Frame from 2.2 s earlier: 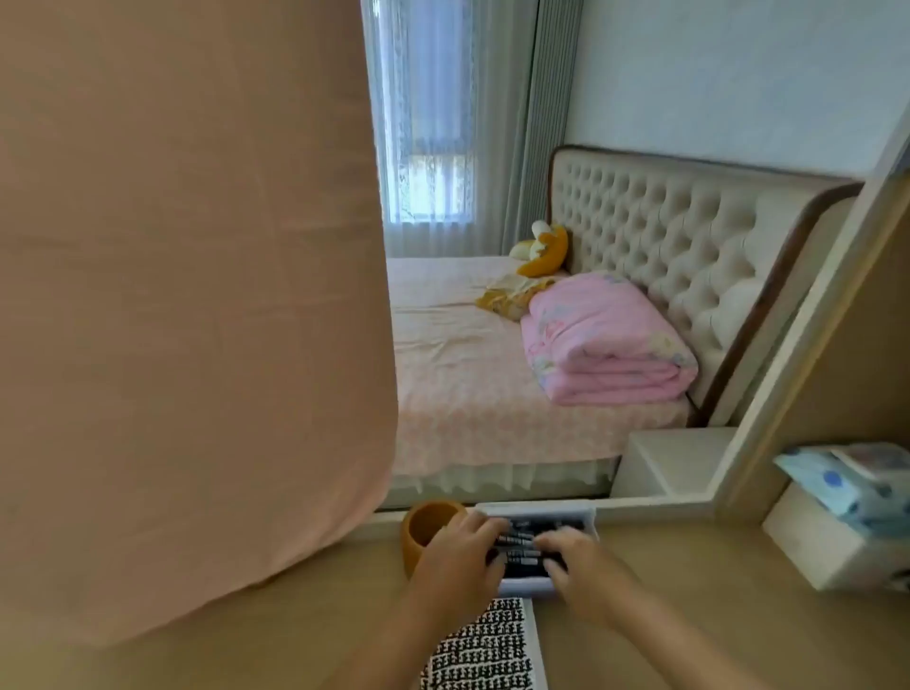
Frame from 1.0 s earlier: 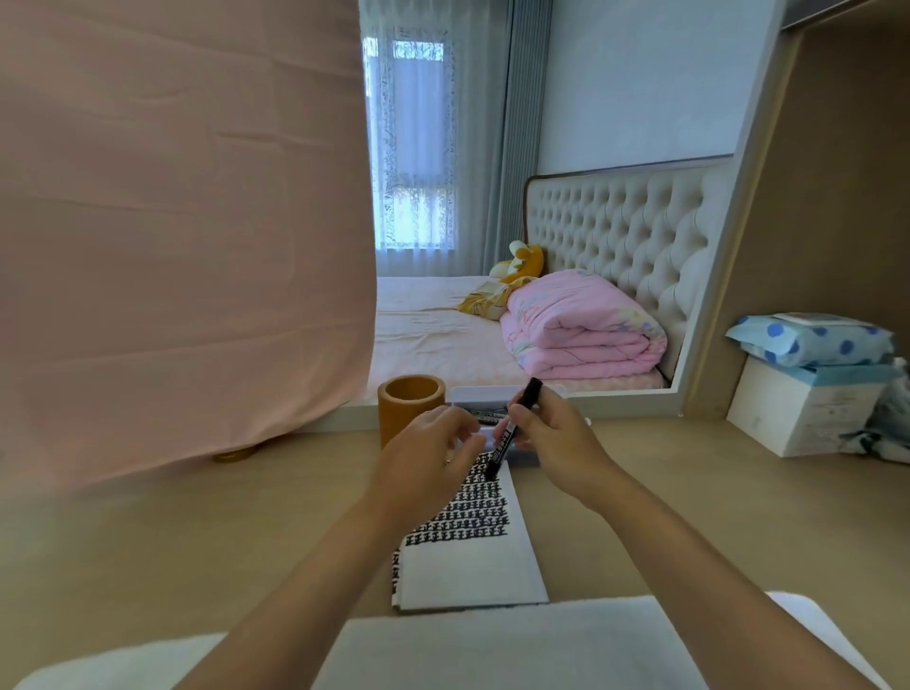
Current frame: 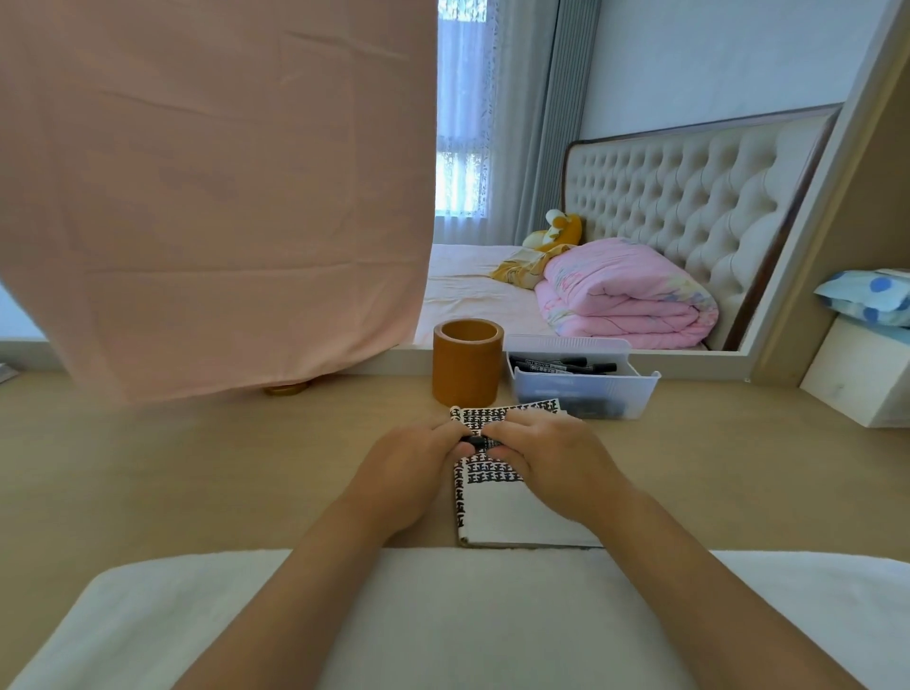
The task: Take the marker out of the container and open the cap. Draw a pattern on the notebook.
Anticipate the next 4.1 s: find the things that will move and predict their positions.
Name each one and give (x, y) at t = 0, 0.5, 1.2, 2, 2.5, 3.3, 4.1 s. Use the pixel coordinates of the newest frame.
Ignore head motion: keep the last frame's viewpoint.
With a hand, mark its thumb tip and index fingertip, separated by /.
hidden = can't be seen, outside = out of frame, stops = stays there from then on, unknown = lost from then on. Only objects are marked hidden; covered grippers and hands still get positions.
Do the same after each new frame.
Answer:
black marker: (488, 442) (516, 433) (526, 433) (525, 464) (524, 468) (525, 468) (542, 423)
black marker cap: (468, 442) (431, 440) hidden hidden hidden hidden (427, 472)
left hand: (470, 434)/(472, 432) (433, 436)/(434, 455) (463, 489)/(474, 472) (465, 528)/(482, 492) (467, 529)/(484, 495) (466, 529)/(485, 502) (421, 469)/(430, 439)
right hand: (487, 447)/(483, 434) (507, 433)/(498, 418) (487, 442)/(477, 416) (478, 475)/(492, 477) (479, 478)/(493, 481) (476, 483)/(490, 485) (516, 423)/(495, 401)

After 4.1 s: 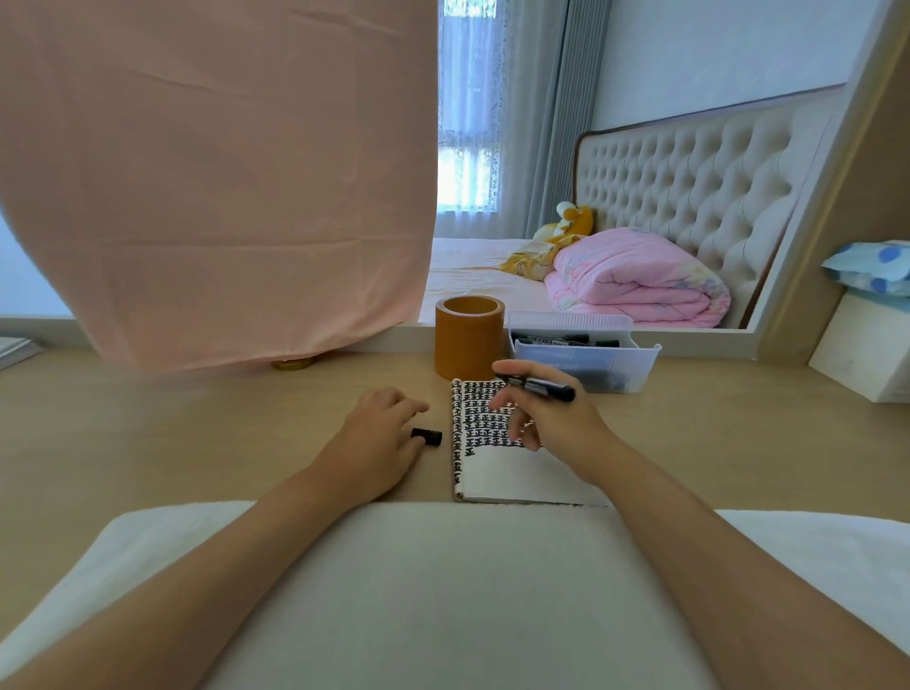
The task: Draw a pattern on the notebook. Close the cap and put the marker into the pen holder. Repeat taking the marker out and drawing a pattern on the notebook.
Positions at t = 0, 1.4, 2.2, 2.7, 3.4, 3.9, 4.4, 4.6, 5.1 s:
black marker: (537, 386) (509, 396) (507, 402) (523, 290) (476, 305) stops
black marker: hidden hidden hidden hidden hidden hidden hidden (541, 341) (547, 319)
black marker cap: (427, 437) (474, 394) (475, 400) (524, 258) (477, 292) stops
left hand: (420, 433)/(430, 406) (477, 396)/(483, 385) (489, 396)/(500, 396) (462, 340)/(437, 305) (485, 349)/(455, 308) (478, 347)/(444, 311) (522, 337)/(531, 314) (529, 359)/(541, 324) (519, 338)/(525, 303)
right hand: (512, 387)/(491, 365) (520, 398)/(506, 386) (505, 404)/(494, 397) (519, 284)/(515, 279) (508, 288)/(500, 293) (534, 348)/(536, 347) (533, 332)/(532, 331) (546, 342)/(545, 339) (548, 314)/(540, 316)

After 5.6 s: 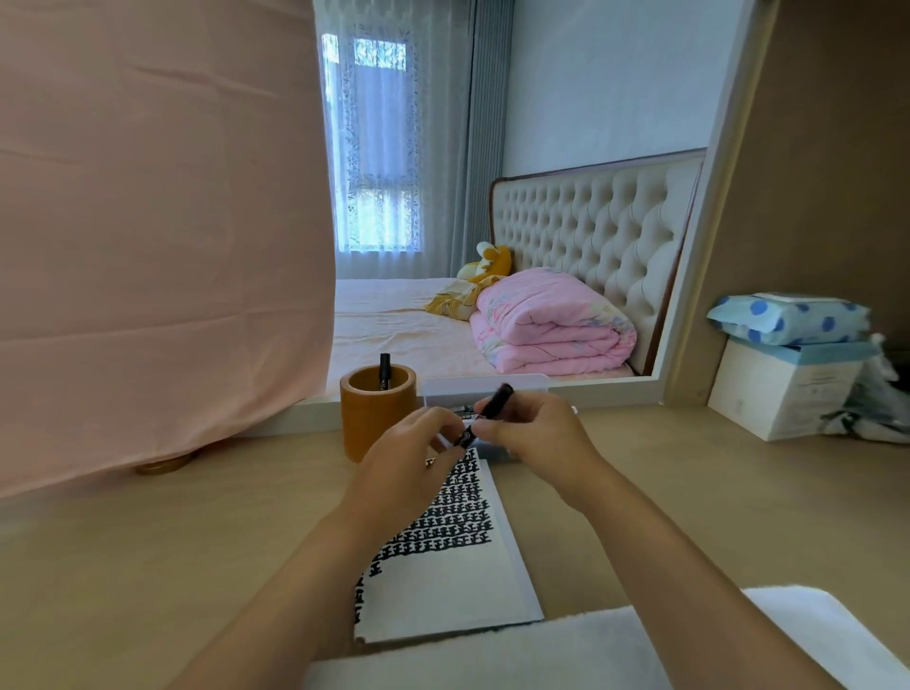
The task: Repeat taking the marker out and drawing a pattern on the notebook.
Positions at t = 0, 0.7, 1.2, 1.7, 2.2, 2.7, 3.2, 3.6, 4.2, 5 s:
black marker: (483, 417) (403, 524) (389, 521) (388, 532) (423, 496) (453, 497) (445, 527) (440, 534) (447, 535) (449, 531)
black marker cap: (464, 441) (375, 525) (365, 523) (361, 532) (326, 542) (336, 574) hidden hidden hidden hidden
left hand: (468, 450)/(469, 431) (380, 540)/(393, 506) (374, 525)/(388, 533) (365, 534)/(375, 536) (339, 544)/(335, 530) (363, 578)/(369, 564) (368, 627)/(390, 589) stops
right hand: (475, 424)/(473, 411) (393, 526)/(398, 545) (389, 529)/(379, 508) (377, 528)/(375, 529) (432, 496)/(407, 453) (401, 498)/(395, 491) (393, 544)/(406, 545) (386, 552)/(404, 554) (393, 554)/(408, 559) (397, 557)/(408, 556)

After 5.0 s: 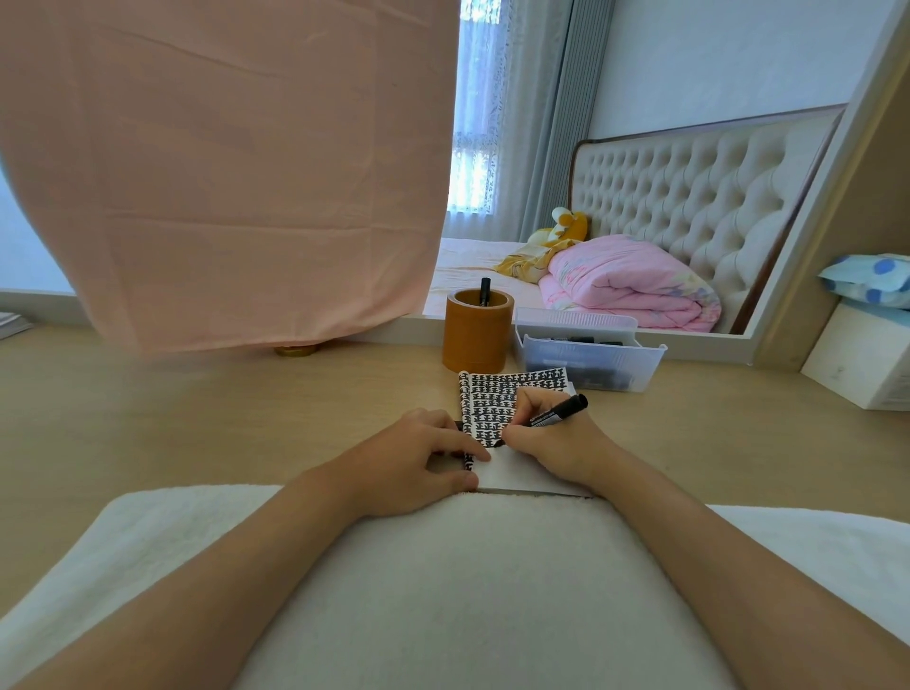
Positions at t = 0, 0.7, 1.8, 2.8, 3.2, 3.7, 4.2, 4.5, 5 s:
black marker: (547, 418) (535, 403) (491, 412) (529, 258) (482, 288) (467, 296) stops
black marker: hidden hidden hidden hidden hidden (556, 339) (558, 321) (563, 327) (570, 353)
black marker cap: hidden (448, 426) (457, 413) (533, 230) (478, 275) (464, 292) stops
left hand: (480, 473)/(497, 448) (442, 424)/(446, 413) (452, 410)/(454, 430) (485, 323)/(451, 294) (491, 330)/(461, 293) (488, 336)/(459, 292) (480, 300)/(462, 271) (545, 327)/(553, 299) (548, 366)/(543, 367)
right hand: (501, 432)/(512, 431) (542, 388)/(506, 364) (495, 410)/(480, 398) (524, 262)/(523, 253) (480, 298)/(481, 293) (570, 343)/(558, 341) (566, 320)/(563, 318) (563, 333)/(561, 325) (564, 322)/(547, 317)

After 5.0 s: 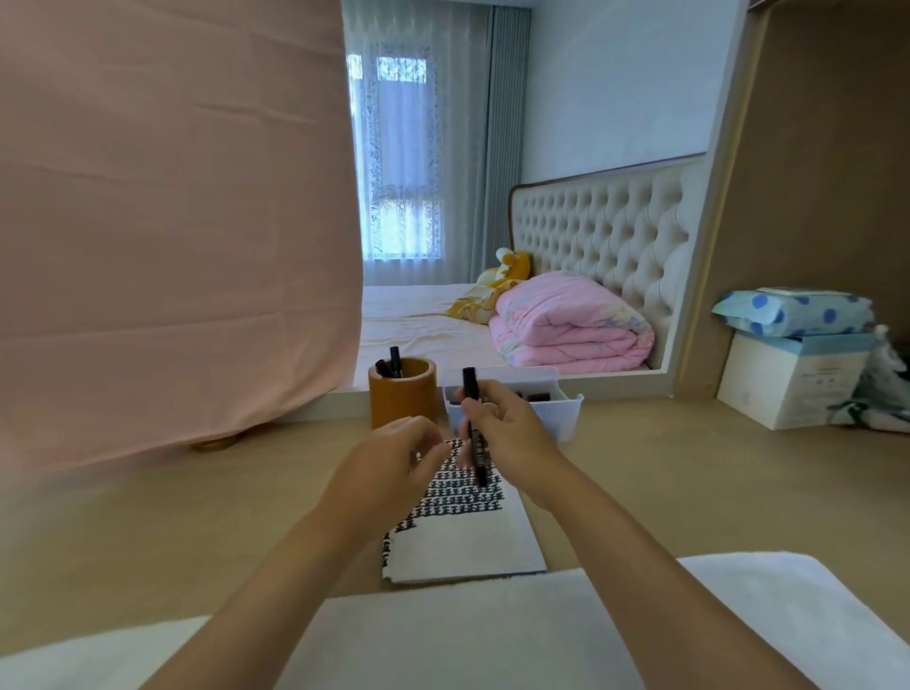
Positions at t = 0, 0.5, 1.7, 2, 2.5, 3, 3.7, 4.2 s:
black marker: (476, 427) (426, 496) (456, 478) (444, 465) (472, 467) (467, 494) stops
black marker cap: (481, 471) (400, 495) (354, 497) (360, 514) hidden hidden hidden hidden
left hand: (453, 446)/(448, 447) (403, 505)/(412, 481) (360, 494)/(366, 490) (374, 510)/(374, 501) (403, 550)/(416, 534) (408, 569)/(424, 540) stops
right hand: (466, 397)/(451, 394) (422, 497)/(422, 511) (445, 482)/(434, 462) (446, 473)/(427, 445) (437, 462)/(427, 467) (426, 509)/(435, 510) stops

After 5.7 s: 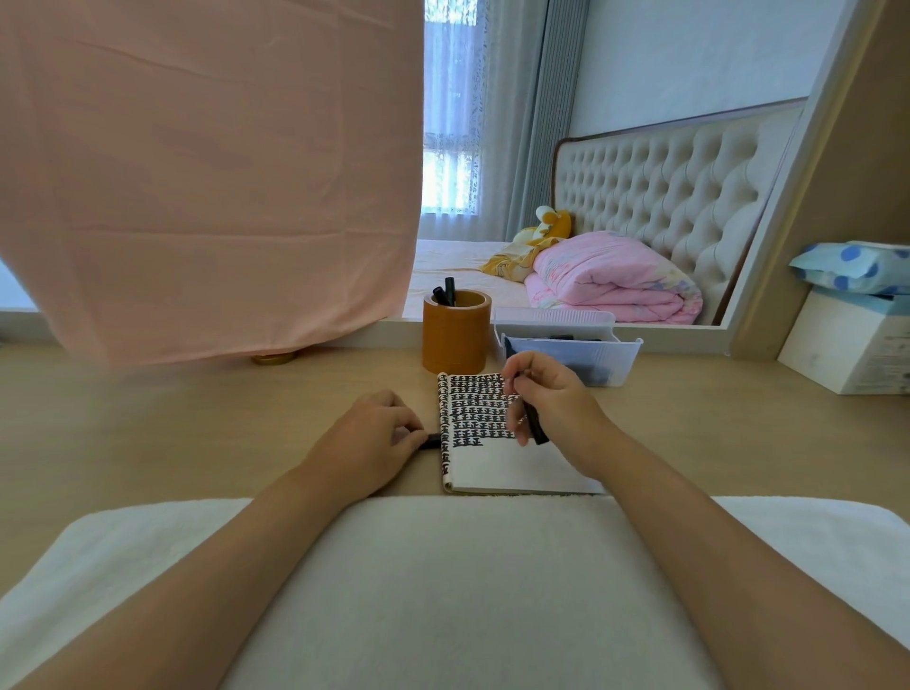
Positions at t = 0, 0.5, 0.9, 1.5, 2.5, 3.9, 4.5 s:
black marker: (528, 401) (486, 414) (470, 422) (463, 412) (475, 255) (453, 296) (453, 296)
black marker: hidden hidden hidden hidden hidden (532, 317) (545, 341)
black marker cap: (429, 441) (422, 415) (437, 423) (439, 411) (481, 225) (450, 290) (450, 290)
left hand: (427, 430)/(428, 434) (418, 414)/(429, 404) (432, 420)/(446, 414) (434, 409)/(449, 405) (467, 336)/(428, 296) (467, 329)/(425, 287) (530, 355)/(536, 335)
right hand: (519, 378)/(498, 377) (486, 413)/(472, 401) (470, 422)/(456, 409) (461, 406)/(450, 408) (475, 254)/(474, 247) (534, 314)/(529, 315) (551, 340)/(550, 324)

